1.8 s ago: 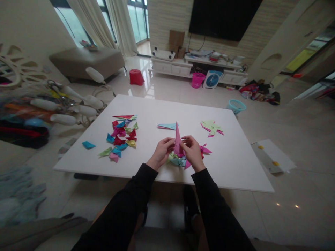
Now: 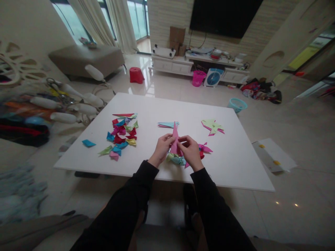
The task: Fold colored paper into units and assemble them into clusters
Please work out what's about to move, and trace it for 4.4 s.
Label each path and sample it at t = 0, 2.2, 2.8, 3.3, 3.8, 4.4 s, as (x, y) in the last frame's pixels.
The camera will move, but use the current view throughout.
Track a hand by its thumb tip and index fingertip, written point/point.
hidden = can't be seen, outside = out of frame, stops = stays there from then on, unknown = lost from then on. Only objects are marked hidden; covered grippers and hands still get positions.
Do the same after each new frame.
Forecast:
pink folded paper plane: (175, 139) (173, 123) (170, 124) stops
light blue folded paper plane: (135, 116) (135, 116) (135, 116) (135, 116) (131, 115) (131, 123)
left hand: (177, 137)/(177, 138) (170, 120)/(168, 121) (147, 125)/(144, 122) (137, 121)/(132, 119) (135, 117)/(132, 118) (130, 122)/(131, 123)
right hand: (178, 142)/(179, 141) (189, 140)/(188, 140) (188, 140)/(187, 141) (184, 142)/(184, 144) stops

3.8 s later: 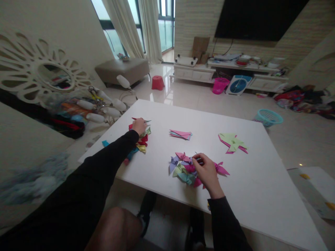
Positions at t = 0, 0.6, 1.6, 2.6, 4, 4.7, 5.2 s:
light green folded paper plane: (143, 121) (145, 127) (188, 149) (188, 155) (193, 157) (191, 154) (189, 153)
light blue folded paper plane: (146, 122) (143, 130) (145, 140) stops
left hand: (148, 124)/(145, 125) (143, 129)/(143, 131) (183, 154)/(181, 151) (186, 158)/(186, 159) (192, 166)/(189, 162) (190, 163)/(185, 160) (187, 160)/(182, 159)

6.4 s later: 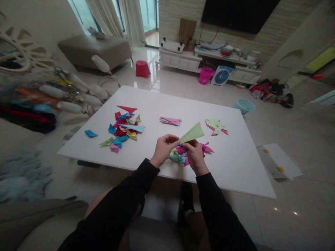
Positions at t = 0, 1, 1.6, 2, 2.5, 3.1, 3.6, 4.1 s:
light green folded paper plane: (193, 133) (178, 138) (175, 124) (170, 121) stops
light blue folded paper plane: (136, 128) (136, 128) (136, 128) (136, 128) (136, 128) (164, 120) (174, 141) (178, 142)
left hand: (181, 142)/(179, 140) (169, 140)/(166, 137) (161, 139)/(161, 136) (158, 134)/(161, 134) (156, 131)/(157, 130) (153, 128)/(155, 127) (171, 133)/(169, 132) (178, 137)/(177, 131)
right hand: (182, 144)/(184, 141) (183, 144)/(180, 139) (176, 125)/(176, 125) (171, 123)/(172, 124) unknown

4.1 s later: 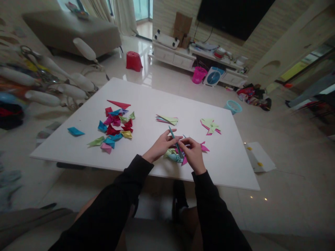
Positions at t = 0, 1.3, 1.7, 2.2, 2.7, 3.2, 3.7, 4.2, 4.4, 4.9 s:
light blue folded paper plane: (176, 142) (179, 145) (178, 144) (174, 144) (174, 146) (177, 142) (178, 134) (183, 135) (184, 135) (188, 136)
left hand: (181, 137)/(178, 131) (181, 136)/(181, 131) (178, 139)/(179, 138) (179, 138)/(175, 137) (181, 138)/(179, 140) (180, 137)/(177, 138) (172, 131)/(168, 132) (171, 128)/(167, 131) (174, 131)/(169, 132) (173, 139)/(176, 134)
right hand: (178, 141)/(179, 143) (181, 142)/(182, 140) (184, 142)/(185, 139) (182, 141)/(181, 144) (177, 144)/(182, 141) (179, 145)/(183, 140) (183, 141)/(191, 136) (186, 139)/(193, 136) (186, 139)/(191, 138) (189, 139)/(193, 138)

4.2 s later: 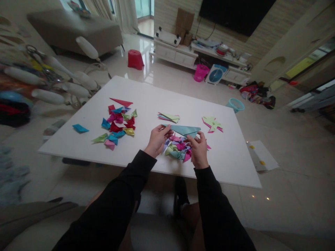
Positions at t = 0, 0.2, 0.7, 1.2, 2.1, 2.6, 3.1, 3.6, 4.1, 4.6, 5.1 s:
light blue folded paper plane: (184, 130) (186, 131) (190, 132) (190, 124) (178, 118) (171, 116) stops
red folded paper plane: (122, 102) (122, 102) (122, 102) (122, 102) (122, 102) (122, 102) (143, 111) (178, 125) (173, 125) stops
left hand: (172, 124)/(169, 128) (175, 127)/(171, 128) (175, 135)/(178, 131) (169, 129)/(172, 129) (157, 114)/(157, 112) (135, 109)/(132, 109) unknown
right hand: (187, 136)/(195, 133) (188, 136)/(193, 135) (190, 135)/(195, 135) (200, 133)/(201, 132) (197, 132)/(197, 133) (189, 130)/(189, 132) (189, 130)/(188, 132) (178, 138)/(182, 130) (177, 136)/(177, 132) stops

